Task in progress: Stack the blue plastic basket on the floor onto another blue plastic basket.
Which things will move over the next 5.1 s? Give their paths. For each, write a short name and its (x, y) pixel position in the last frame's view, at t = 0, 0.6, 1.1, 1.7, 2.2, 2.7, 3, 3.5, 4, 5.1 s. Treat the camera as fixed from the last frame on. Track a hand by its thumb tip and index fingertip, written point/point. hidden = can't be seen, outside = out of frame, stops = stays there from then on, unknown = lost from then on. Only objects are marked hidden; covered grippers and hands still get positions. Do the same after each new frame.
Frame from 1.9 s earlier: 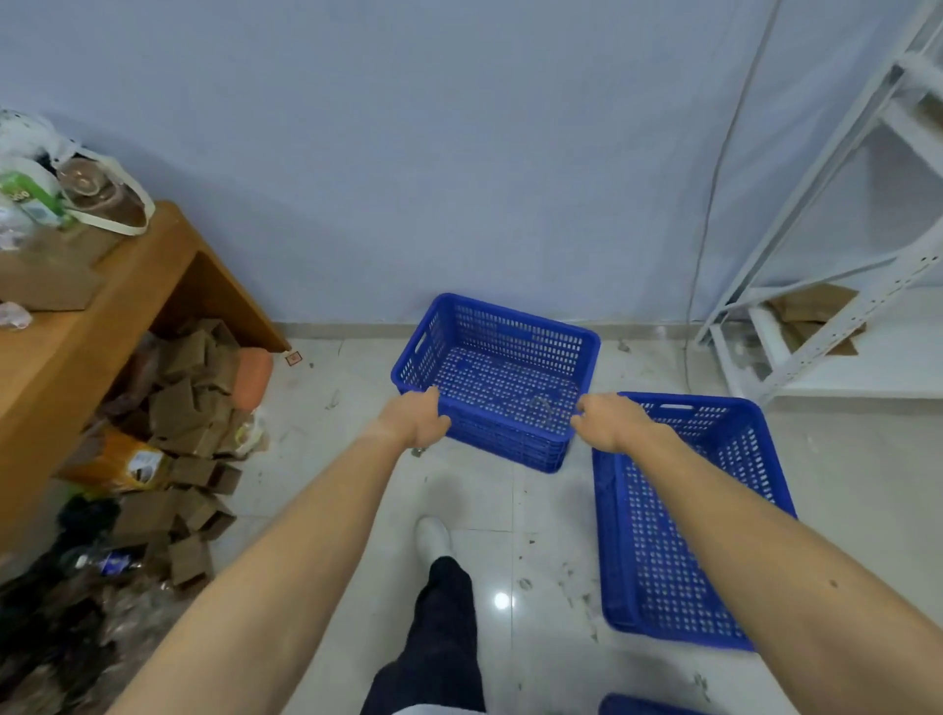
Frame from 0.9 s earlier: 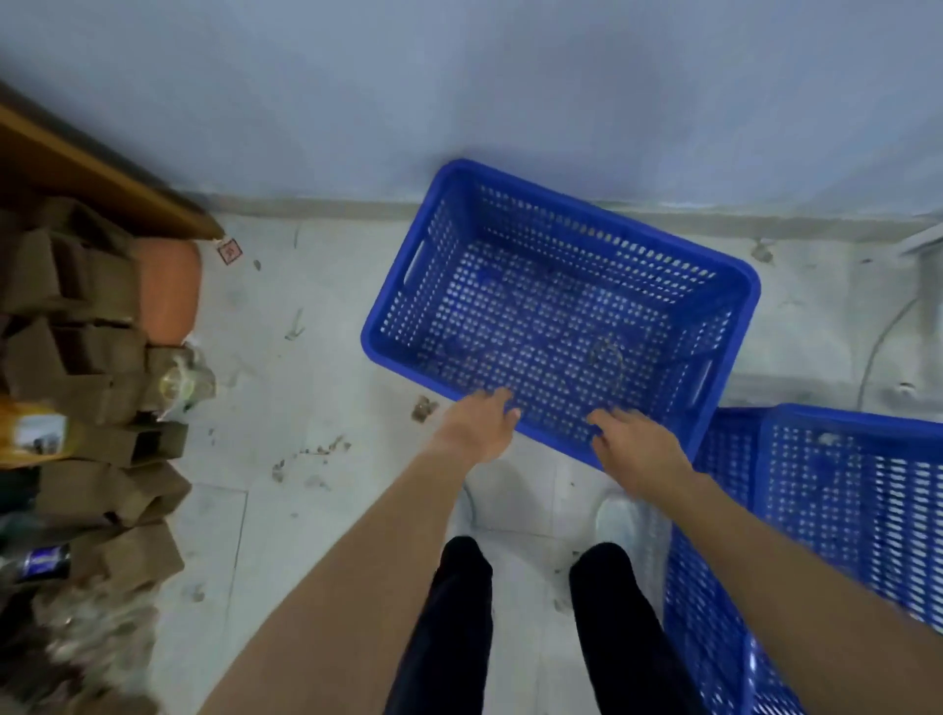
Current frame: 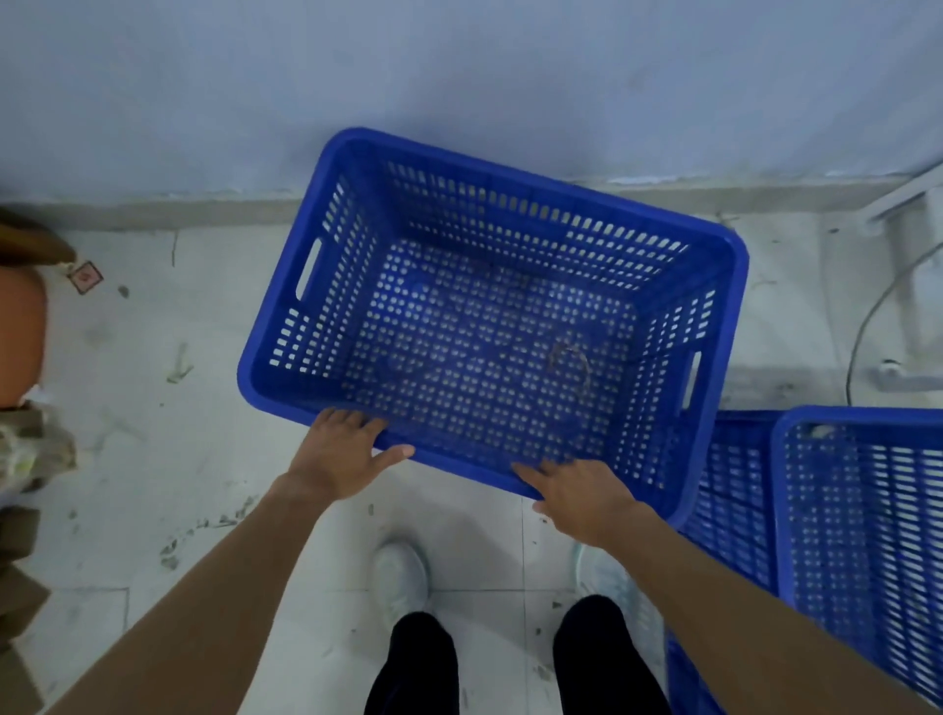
blue plastic basket: (494, 327) (493, 268) (494, 270) (444, 259) stops
blue plastic basket: (840, 545) (840, 545) (840, 545) (840, 545) (840, 545) (840, 545) (840, 545) (821, 586) (834, 634) outside
left hand: (409, 444)/(394, 414) (415, 397)/(388, 388) (423, 395)/(401, 380) (620, 456)/(603, 427) outside/(865, 708) outside/(864, 671) (822, 677)/(845, 600) (778, 616)/(750, 585) (789, 656)/(772, 631) outside
right hand: (531, 496)/(512, 452) (587, 394)/(583, 370) (605, 393)/(602, 369) (852, 560)/(827, 492) outside outside outside outside outside unknown

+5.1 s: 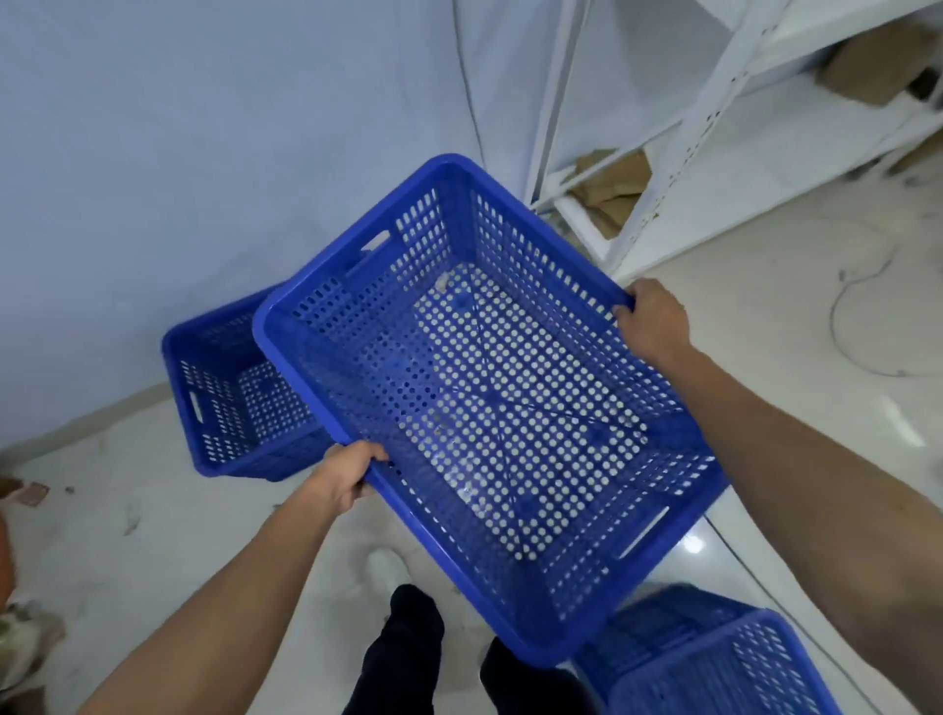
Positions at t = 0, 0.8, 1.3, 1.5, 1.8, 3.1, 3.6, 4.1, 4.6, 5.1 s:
blue plastic basket: (498, 401) (271, 336) (246, 319) (240, 320) (244, 323) (227, 313) (238, 315) stops
left hand: (385, 462)/(388, 451) (229, 453)/(228, 450) (264, 412)/(265, 415) (264, 410)/(262, 412) (262, 399)/(259, 397) (173, 441)/(170, 414) (158, 440)/(178, 414) (157, 441)/(171, 411) (163, 431)/(174, 408) (165, 434)/(178, 408)
right hand: (620, 306)/(628, 304) (284, 186)/(293, 183) (219, 189)/(225, 186) (215, 197)/(219, 191) (224, 207)/(227, 193) (350, 362)/(325, 337) (369, 342)/(356, 339) (354, 343)/(352, 336) (355, 343)/(366, 330) (356, 343)/(363, 327)

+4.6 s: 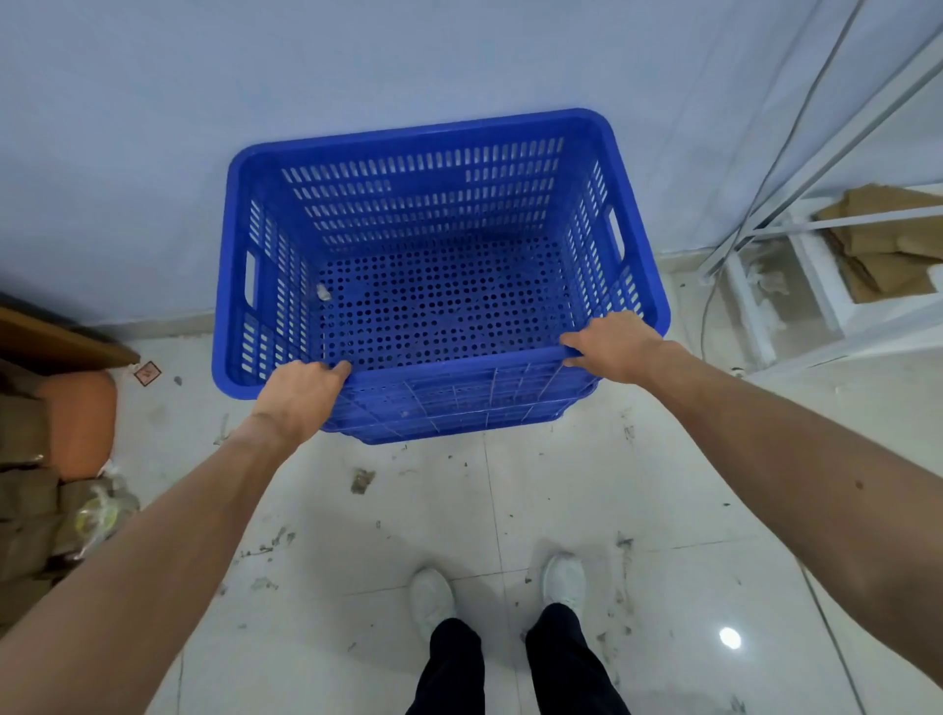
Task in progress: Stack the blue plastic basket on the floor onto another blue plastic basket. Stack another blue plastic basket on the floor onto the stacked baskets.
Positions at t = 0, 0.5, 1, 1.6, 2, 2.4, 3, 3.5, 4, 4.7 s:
blue plastic basket: (439, 276) (441, 275) (448, 277) (469, 280) (435, 258) stops
left hand: (319, 388)/(335, 364) (319, 394)/(339, 366) (348, 395)/(346, 370) (442, 433)/(398, 374) (596, 520)/(565, 434) outside outside outside outside outside
right hand: (564, 354)/(575, 340) (564, 354)/(572, 334) (567, 355)/(574, 338) (644, 462)/(630, 425) (886, 647)/(845, 571) outside outside outside outside outside

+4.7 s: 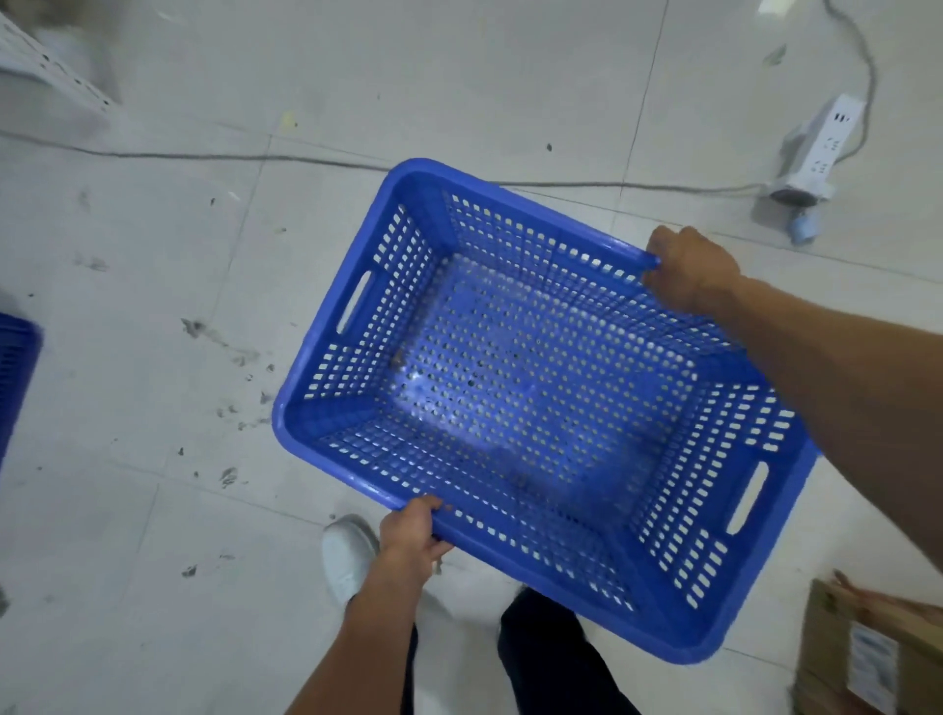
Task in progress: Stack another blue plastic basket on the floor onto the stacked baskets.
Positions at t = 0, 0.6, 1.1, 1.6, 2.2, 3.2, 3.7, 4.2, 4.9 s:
blue plastic basket: (542, 401) (493, 399) outside hidden hidden hidden outside outside outside
left hand: (441, 507)/(439, 504) (273, 625)/(276, 610) outside unknown
right hand: (651, 274)/(658, 256) (627, 74)/(661, 55) unknown

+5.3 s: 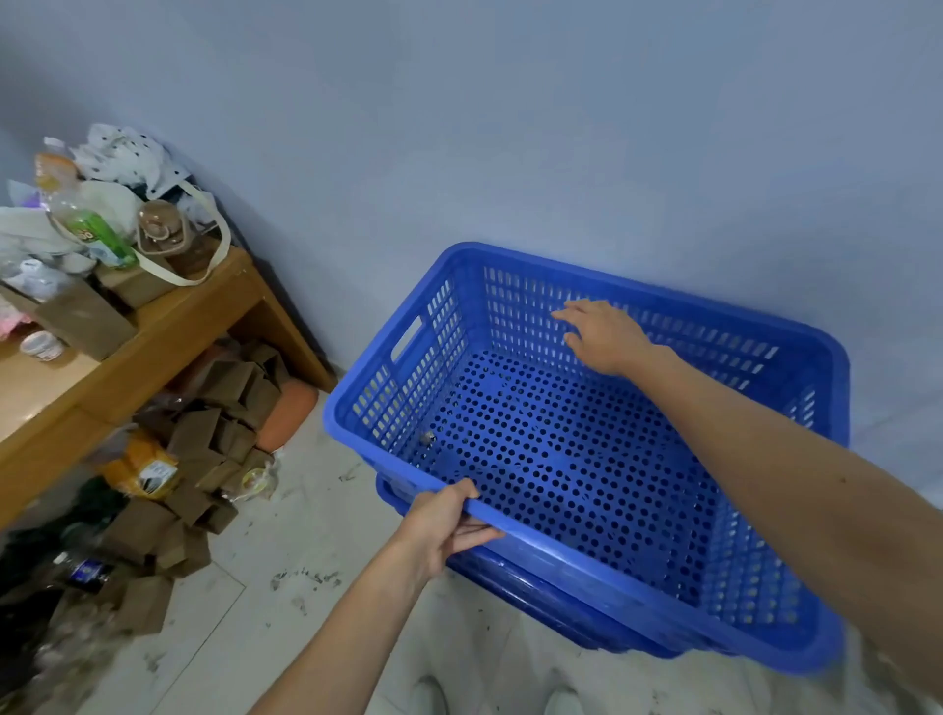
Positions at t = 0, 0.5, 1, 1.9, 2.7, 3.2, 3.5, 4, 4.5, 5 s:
blue plastic basket: (582, 454) (544, 446) (545, 450) (553, 441) (541, 445) stops
left hand: (480, 496)/(477, 497) (474, 508)/(475, 509) (474, 498)/(484, 516) (399, 474)/(423, 464) (398, 459)/(417, 452) (400, 466)/(414, 451) (406, 463)/(415, 444) (414, 467)/(418, 449) (413, 459)/(417, 439) (392, 462)/(402, 462)
right hand: (569, 333)/(558, 312) (556, 425)/(569, 392) (537, 563)/(577, 572) (578, 561)/(597, 568) (574, 559)/(602, 540) (578, 561)/(595, 540) (584, 560)/(595, 551) (590, 560)/(609, 559) (583, 553)/(602, 552) (582, 557)/(603, 546)

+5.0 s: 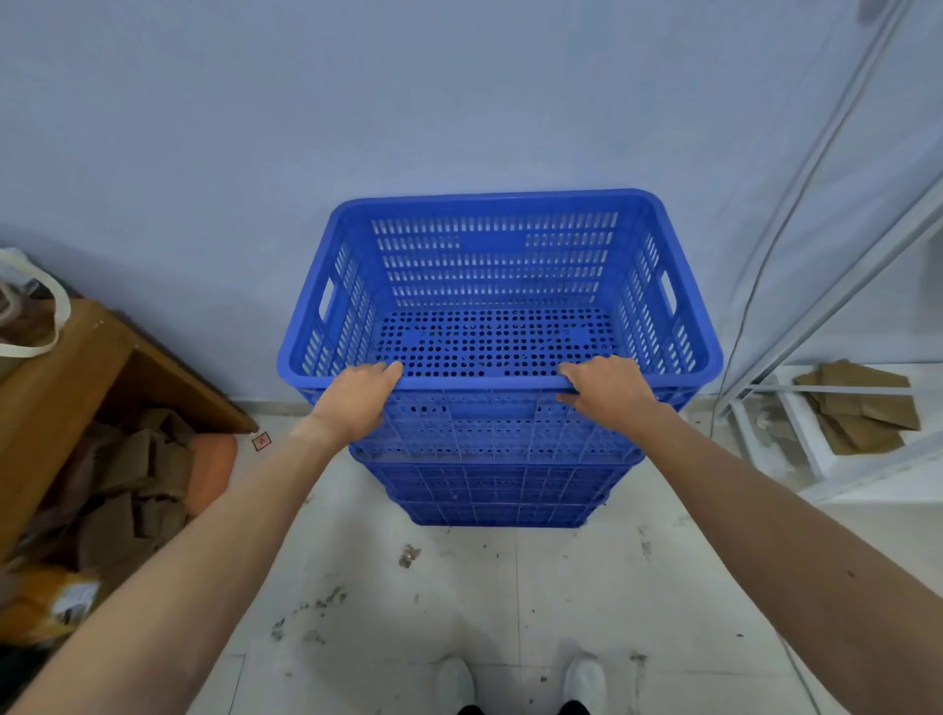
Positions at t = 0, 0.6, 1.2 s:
left hand: (378, 394)/(388, 387) (387, 401)/(391, 378) (403, 414)/(394, 386)

